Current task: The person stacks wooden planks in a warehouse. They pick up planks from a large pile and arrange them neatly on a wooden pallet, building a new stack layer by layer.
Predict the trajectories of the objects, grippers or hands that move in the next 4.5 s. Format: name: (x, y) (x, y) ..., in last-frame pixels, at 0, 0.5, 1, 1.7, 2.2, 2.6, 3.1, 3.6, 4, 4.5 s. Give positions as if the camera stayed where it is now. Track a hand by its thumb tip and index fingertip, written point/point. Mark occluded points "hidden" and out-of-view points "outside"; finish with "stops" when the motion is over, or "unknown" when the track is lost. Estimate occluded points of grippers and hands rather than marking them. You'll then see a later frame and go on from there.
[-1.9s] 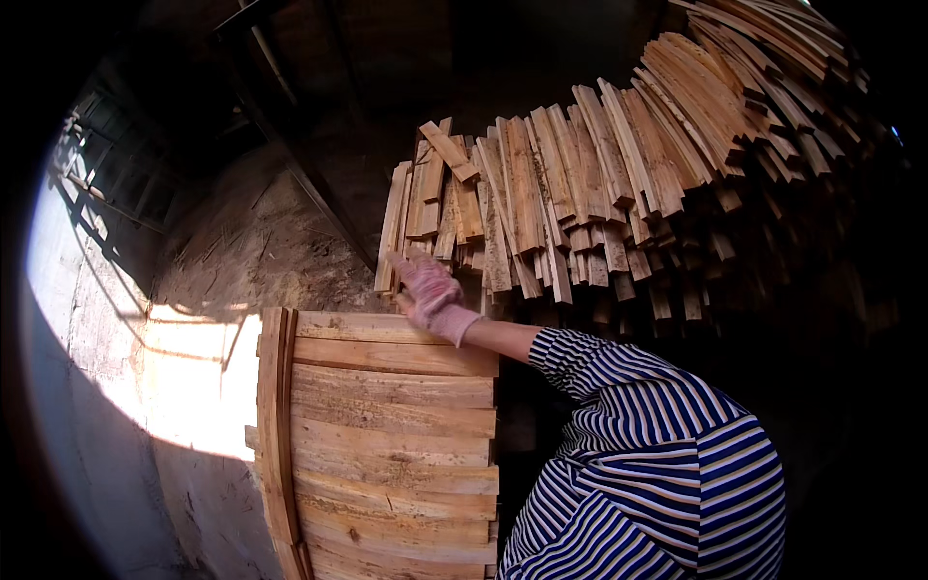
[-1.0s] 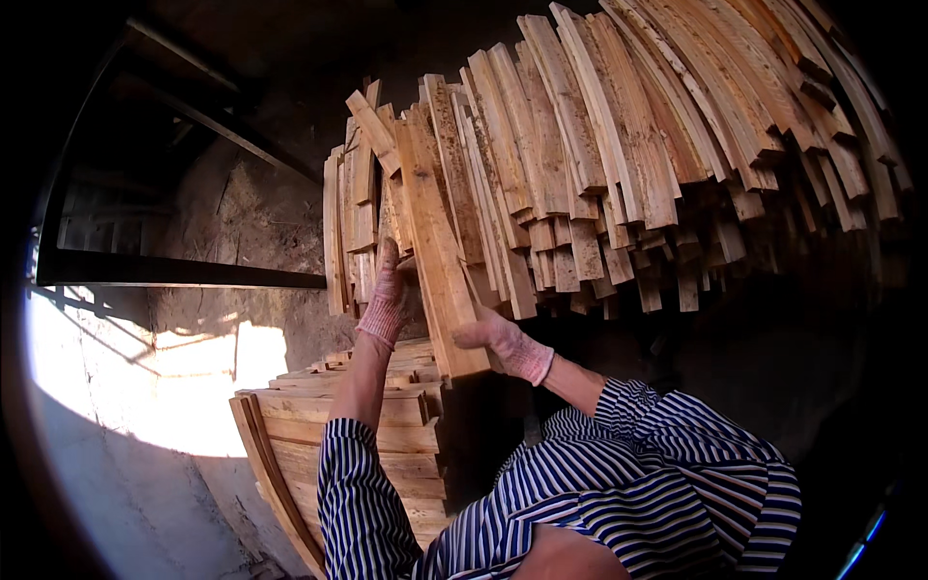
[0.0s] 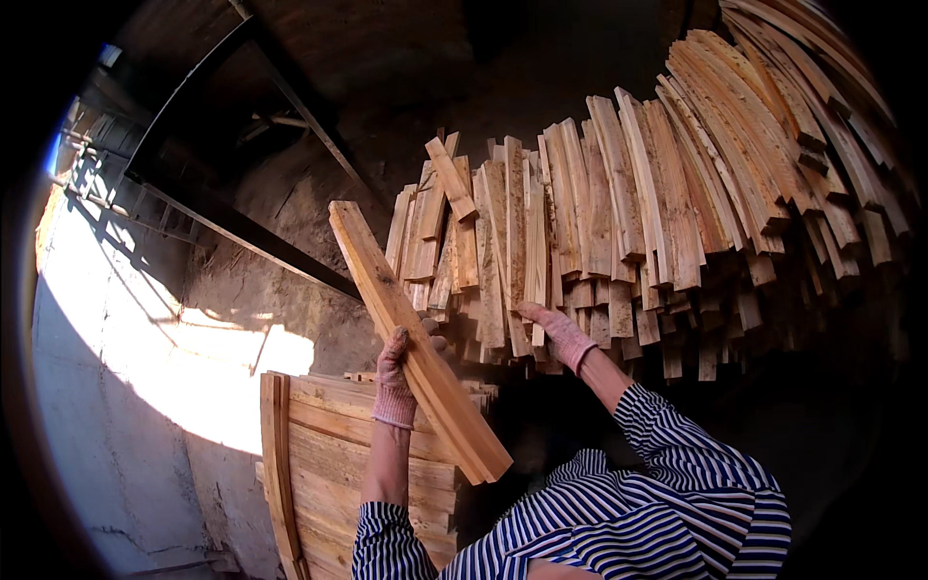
orange-brown wooden spacer planks: (418, 341) (296, 422) (223, 524) outside outside outside hidden hidden hidden hidden
pale wooden spacer planks: (535, 246) (319, 364) (232, 487) (287, 501) (412, 514) (417, 510) (405, 474) hidden hidden hidden
left hand: (395, 332)/(421, 323) (313, 404)/(323, 385) (284, 535)/(265, 505) outside outside outside (325, 554)/(308, 531) (475, 310)/(470, 266) (790, 40)/(797, 59) (826, 71)/(797, 24)
right hand: (525, 313)/(521, 316) (465, 497)/(446, 428) (309, 535)/(277, 492) (364, 495)/(315, 468) (418, 492)/(400, 494) (417, 509)/(406, 509) (414, 488)/(389, 466) unknown

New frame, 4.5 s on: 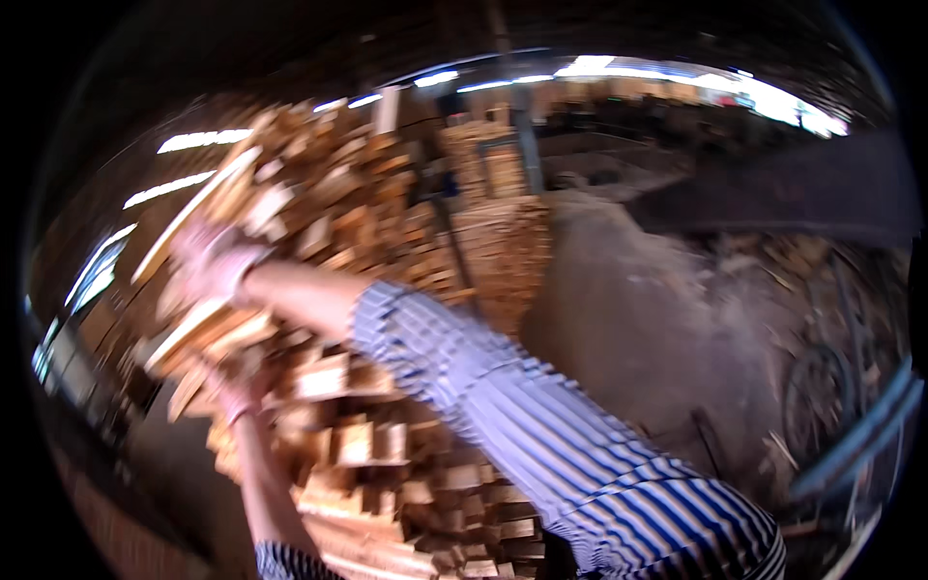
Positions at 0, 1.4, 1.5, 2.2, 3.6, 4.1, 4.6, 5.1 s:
bundle of mixed wooden planks: hidden (235, 514) (257, 509) (277, 555) outside outside outside outside
left hand: (244, 346)/(208, 339) (233, 518)/(247, 511) (242, 529)/(254, 523) (271, 578)/(273, 571) outside outside outside outside
right hand: (190, 285)/(201, 241) (291, 483)/(284, 472) (304, 500)/(296, 491) (248, 578)/(221, 541) outside outside outside outside

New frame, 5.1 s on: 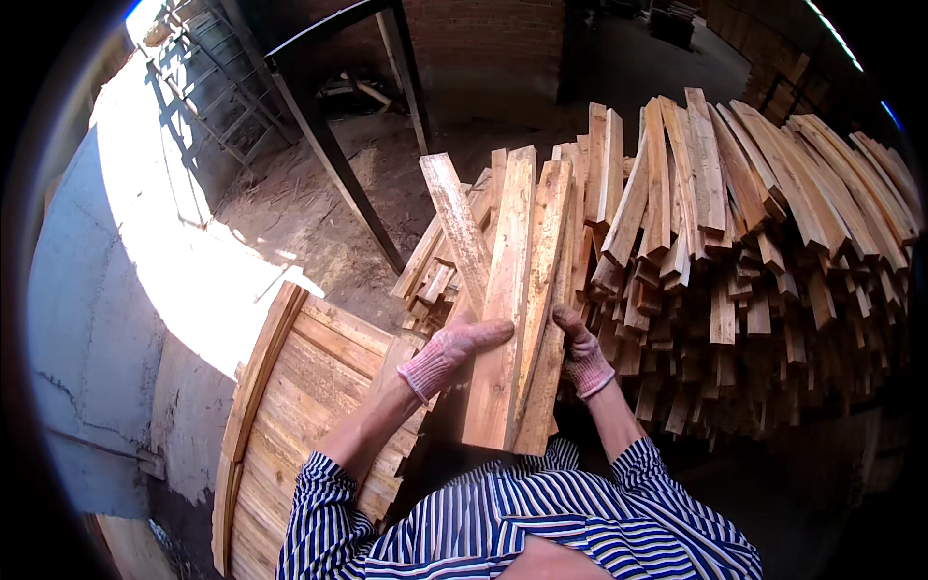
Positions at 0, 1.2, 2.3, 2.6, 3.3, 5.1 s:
bundle of mixed wooden planks: (515, 302) (159, 395) hidden hidden hidden outside
bundle of tan wooden planks: hidden hidden (616, 178) (616, 178) (607, 181) (303, 282)
left hand: (511, 324)/(509, 305) (225, 424)/(182, 406) (222, 544)/(207, 540) (215, 404)/(219, 390) (590, 162)/(589, 172) (347, 374)/(277, 301)
right hand: (567, 319)/(538, 301) (256, 424)/(250, 410) (280, 526)/(258, 477) (452, 344)/(477, 294) (577, 263)/(626, 259) (353, 335)/(346, 291)

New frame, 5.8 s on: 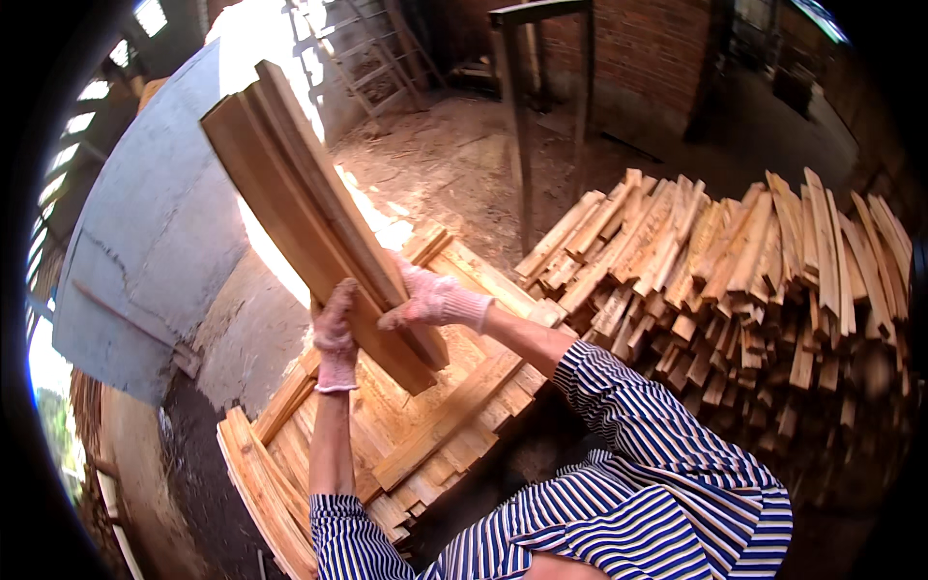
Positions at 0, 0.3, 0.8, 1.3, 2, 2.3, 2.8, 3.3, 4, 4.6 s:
bundle of tan wooden planks: (331, 239) (409, 332) hidden hidden hidden hidden hidden (425, 359) stops
bundle of long wooden planks: hidden hidden (850, 260) (843, 258) (837, 252) (827, 240) (813, 305) (768, 289) (335, 195) (286, 309)
left hand: (351, 293)/(347, 274) (372, 327)/(387, 325) (518, 214)/(494, 187) (836, 253)/(809, 232) (823, 228)/(821, 232) (810, 221)/(808, 227) (810, 291)/(801, 309) (760, 323)/(733, 260) (407, 261)/(378, 223) (299, 311)/(311, 290)
right hand: (383, 327)/(391, 249) (405, 358)/(421, 304) (778, 271)/(813, 260) (876, 303)/(872, 318) (834, 299)/(838, 323) (825, 254)/(816, 266) (827, 325)/(809, 331) (773, 371)/(778, 340) (446, 273)/(426, 216) (351, 267)/(333, 239)

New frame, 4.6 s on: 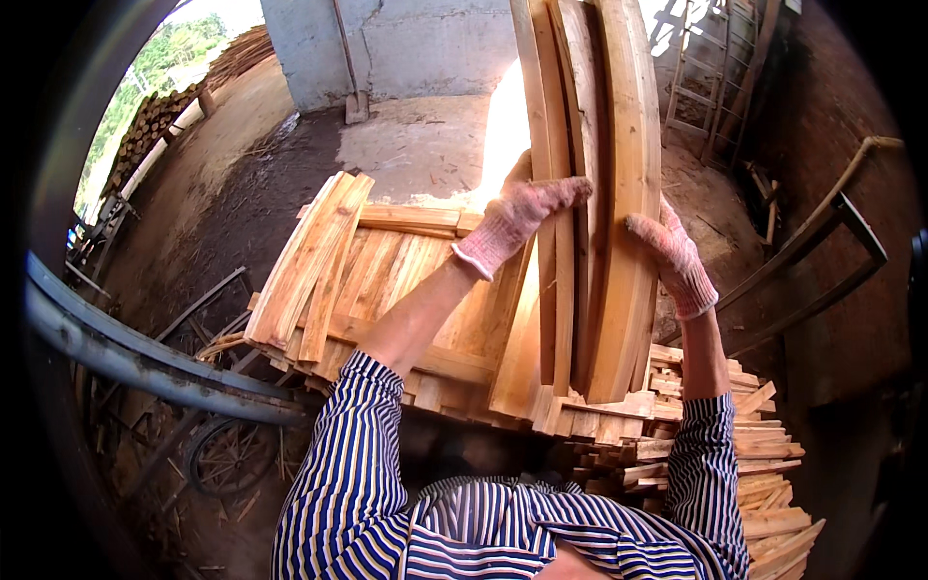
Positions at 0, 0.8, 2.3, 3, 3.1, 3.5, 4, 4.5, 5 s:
bundle of long wooden planks: (594, 203) (385, 273) hidden hidden hidden (405, 270) stops
bundle of narrow wooden planks: hidden hidden (755, 546) (723, 508) (717, 506) (682, 507) (747, 305) (630, 206) (607, 333)
left hand: (538, 193)/(560, 192) (412, 206)/(413, 180) (784, 508)/(763, 512) (740, 483)/(715, 496) (729, 491)/(714, 482) (701, 520)/(690, 503) (783, 332)/(764, 247) (616, 204)/(607, 141) (603, 287)/(605, 249)
right hand: (620, 223)/(615, 183) (418, 337)/(455, 281) (767, 541)/(761, 562) (717, 505)/(732, 545) (706, 510)/(716, 545) (678, 533)/(694, 523) (757, 364)/(770, 317) (614, 300)/(670, 233) (625, 312)/(648, 294)

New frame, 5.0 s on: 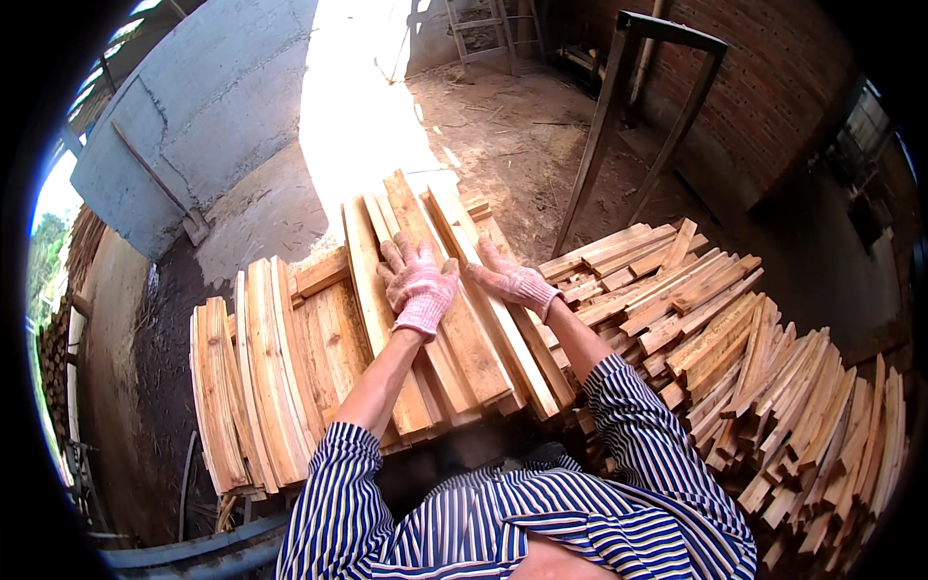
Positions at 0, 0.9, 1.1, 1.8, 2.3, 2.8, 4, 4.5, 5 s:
bundle of pale wooden planks: hidden (810, 395) (810, 395) (799, 361) (793, 361) (763, 349) (191, 298) (364, 345) (363, 331)
left hand: (431, 266)/(412, 231) (565, 329)/(565, 306) (601, 334)/(589, 312) (768, 334)/(761, 343) (762, 366)/(744, 372) (660, 424)/(670, 345) (225, 303)/(235, 285) (333, 338)/(309, 325) (336, 333)/(308, 320)
right hand: (460, 275)/(480, 239) (717, 433)/(747, 431) (757, 447)/(776, 452) (769, 374)/(770, 380) (762, 388)/(747, 385) (695, 374)/(683, 353) (252, 325)/(277, 254) (357, 330)/(360, 294) (343, 354)/(359, 309)

